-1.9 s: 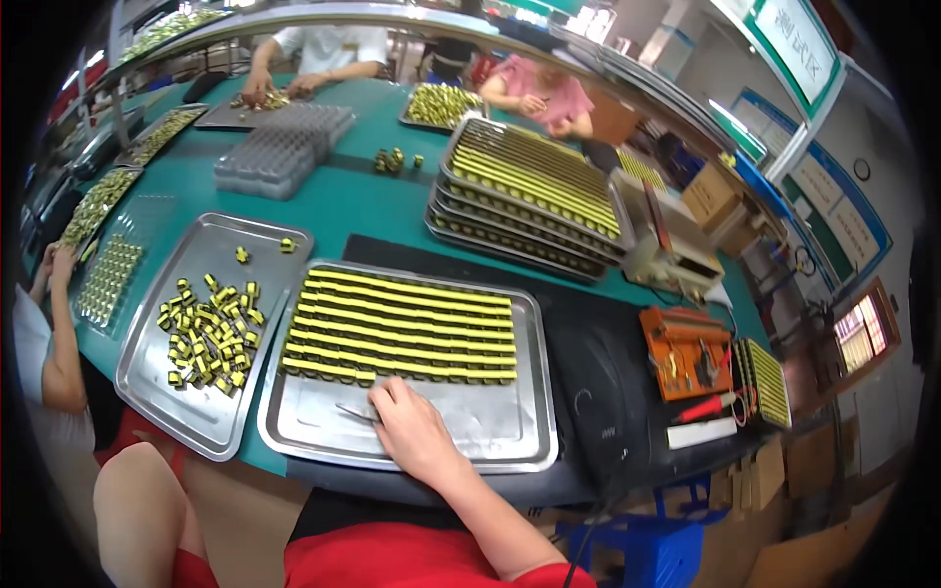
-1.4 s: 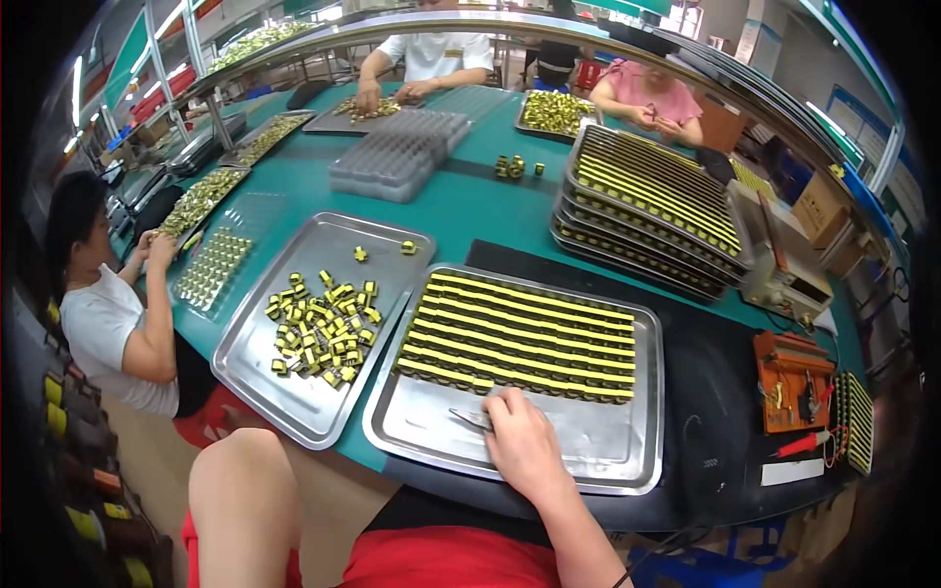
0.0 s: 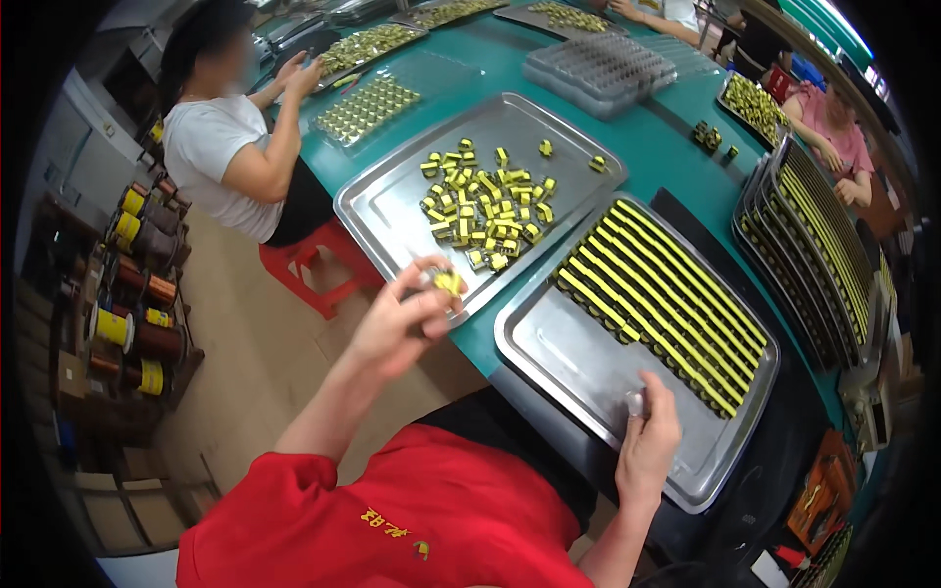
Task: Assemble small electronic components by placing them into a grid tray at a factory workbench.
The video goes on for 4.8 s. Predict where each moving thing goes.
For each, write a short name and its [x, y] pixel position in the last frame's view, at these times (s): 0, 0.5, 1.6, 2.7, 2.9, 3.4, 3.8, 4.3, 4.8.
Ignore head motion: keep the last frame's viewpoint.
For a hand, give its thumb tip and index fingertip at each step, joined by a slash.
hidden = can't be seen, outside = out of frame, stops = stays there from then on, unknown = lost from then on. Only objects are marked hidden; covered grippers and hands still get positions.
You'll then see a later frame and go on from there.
small yellow-taped transformer: [448, 285] [553, 396] [546, 394] [545, 410] [547, 414] [554, 407] [551, 420] stops
red-handled needle-nose pliers: [638, 406] [585, 425] [578, 420] [579, 432] [577, 430] [616, 440] [615, 427] [610, 441] [600, 442]
left hand: [442, 295]/[447, 266] [552, 407]/[570, 387] [548, 405]/[559, 379] [545, 389]/[557, 403] [548, 391]/[561, 406] [553, 406]/[576, 396] [545, 428]/[575, 405] [483, 308]/[568, 322] [490, 321]/[583, 335]
right hand: [633, 415]/[642, 381] [594, 438]/[600, 404] [594, 434]/[593, 396] [590, 428]/[594, 397] [590, 426]/[595, 394] [602, 437]/[603, 403] [549, 438]/[561, 393] [542, 446]/[559, 413] [546, 439]/[557, 409]

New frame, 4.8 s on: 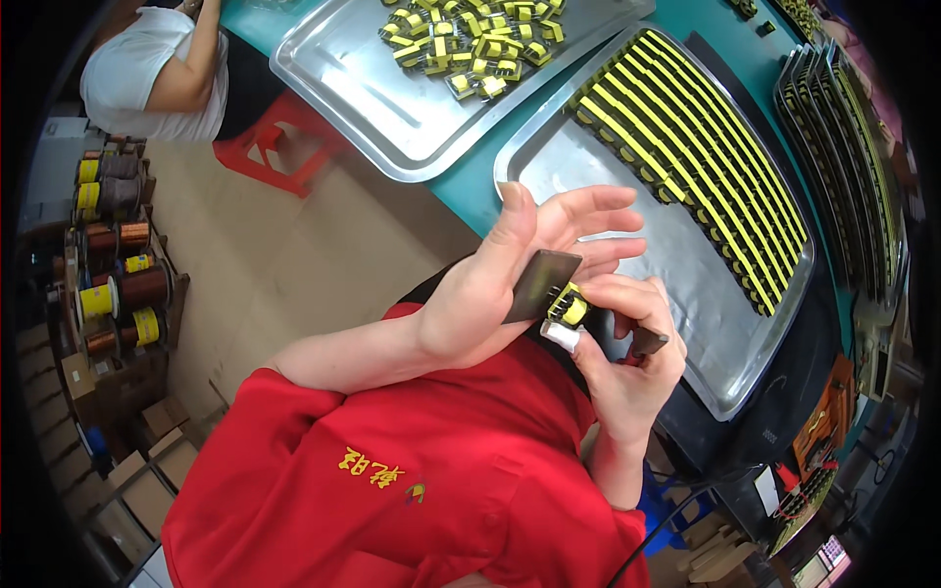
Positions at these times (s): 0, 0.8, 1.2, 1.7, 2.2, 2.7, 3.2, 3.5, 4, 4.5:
small yellow-taped transformer: [569, 307] [548, 296] [559, 295] [559, 285] [582, 302] [631, 299] [639, 303] [644, 298] [611, 257] [588, 242]
red-handled needle-nose pliers: [644, 343] [601, 327] [610, 329] [601, 305] [608, 321] [677, 359] [677, 341] [685, 330] [668, 347] [653, 275]
small dark square plate: [541, 285] [547, 291] [561, 278] [563, 275] [571, 261] [572, 261] [571, 270] [568, 277] [559, 257] [553, 256]
left hand: [497, 164]/[624, 194] [485, 248]/[612, 186] [493, 177]/[625, 176] [526, 165]/[620, 182] [616, 255]/[633, 243] [617, 265]/[630, 259] [618, 277]/[631, 283] [619, 284]/[633, 280] [604, 274]/[625, 242] [592, 261]/[609, 220]
right hand: [571, 331]/[590, 294] [562, 315]/[574, 284] [566, 314]/[585, 281] [573, 310]/[588, 274] [579, 312]/[594, 281] [614, 317]/[659, 296] [605, 308]/[663, 290] [605, 305]/[664, 285] [627, 311]/[656, 286] [653, 302]/[662, 273]

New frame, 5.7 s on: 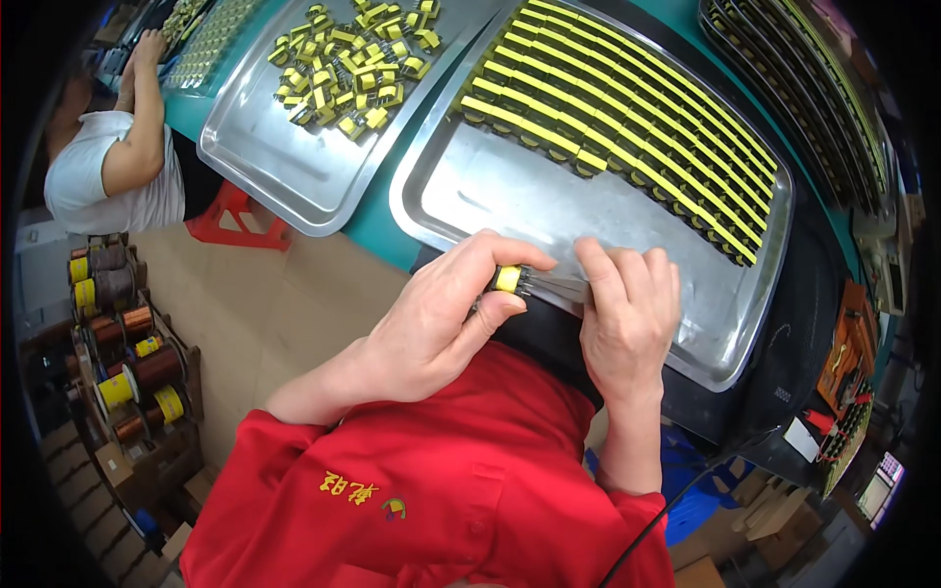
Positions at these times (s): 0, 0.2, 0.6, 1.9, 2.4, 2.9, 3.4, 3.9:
small yellow-taped transformer: [510, 279] [511, 278] [495, 275] [462, 235] [513, 298] [554, 350] [562, 395] [520, 321]
red-handled needle-nose pliers: [568, 288] [569, 286] [594, 275] [581, 258] [623, 323] [626, 310] [633, 336] [609, 330]
small dark square plate: hidden hidden [450, 280] [431, 283] [457, 306] [470, 336] [484, 369] [449, 287]
left hand: [515, 296]/[540, 262] [515, 295]/[540, 260] [527, 313]/[504, 259] [419, 202]/[504, 191] [518, 336]/[556, 281] [542, 402]/[586, 380] [541, 421]/[587, 310] [370, 175]/[516, 161]
right hand: [599, 287]/[586, 246] [600, 286]/[585, 244] [603, 287]/[595, 242] [602, 278]/[593, 239] [567, 320]/[565, 279] [557, 360]/[543, 309] [564, 410]/[555, 342] [528, 343]/[527, 304]

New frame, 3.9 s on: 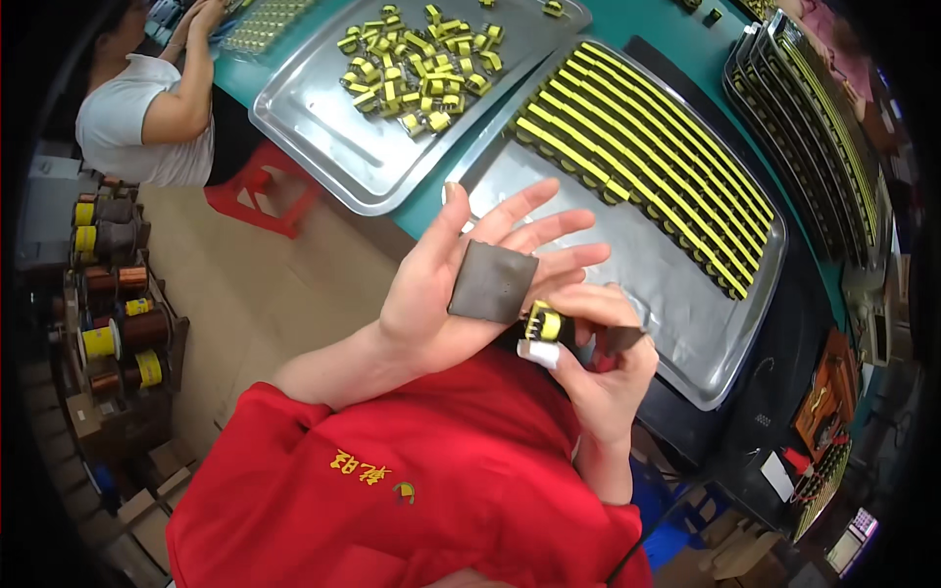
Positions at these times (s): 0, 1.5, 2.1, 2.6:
small yellow-taped transformer: [544, 323] [521, 317] [595, 304] [653, 248]
red-handled needle-nose pliers: [619, 340] [565, 327] [634, 356] [683, 270]
small dark square plate: [493, 282] [511, 293] [543, 291] [521, 255]
left hand: [447, 173]/[561, 187] [468, 235]/[577, 223] [587, 299]/[605, 229] [560, 257]/[569, 197]
right hand: [547, 345]/[555, 307] [529, 339]/[538, 299] [590, 329]/[609, 288] [652, 275]/[669, 245]

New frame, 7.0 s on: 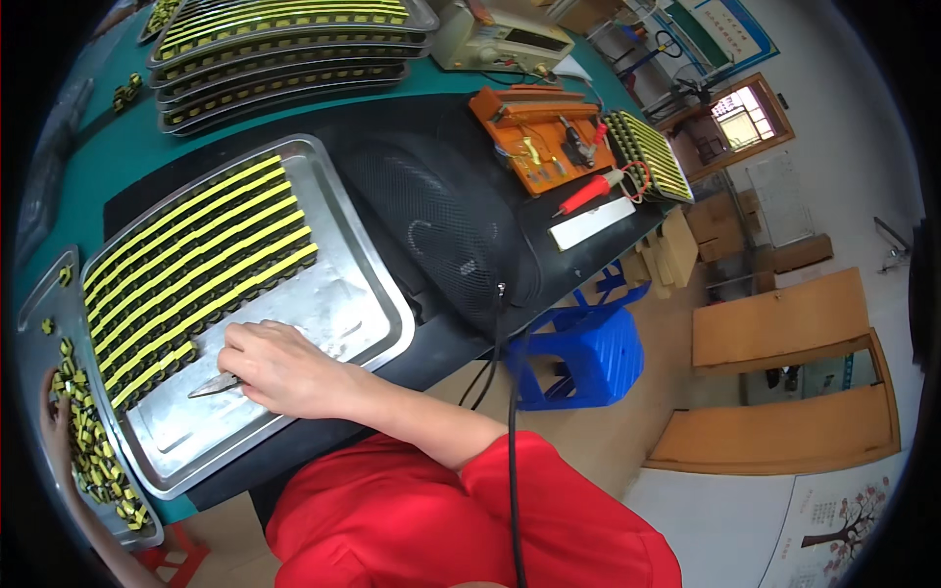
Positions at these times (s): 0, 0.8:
red-handled needle-nose pliers: [219, 384] [247, 380]
left hand: [58, 394]/[50, 374] [89, 494]/[83, 484]
right hand: [248, 382]/[234, 368] [270, 376]/[241, 367]

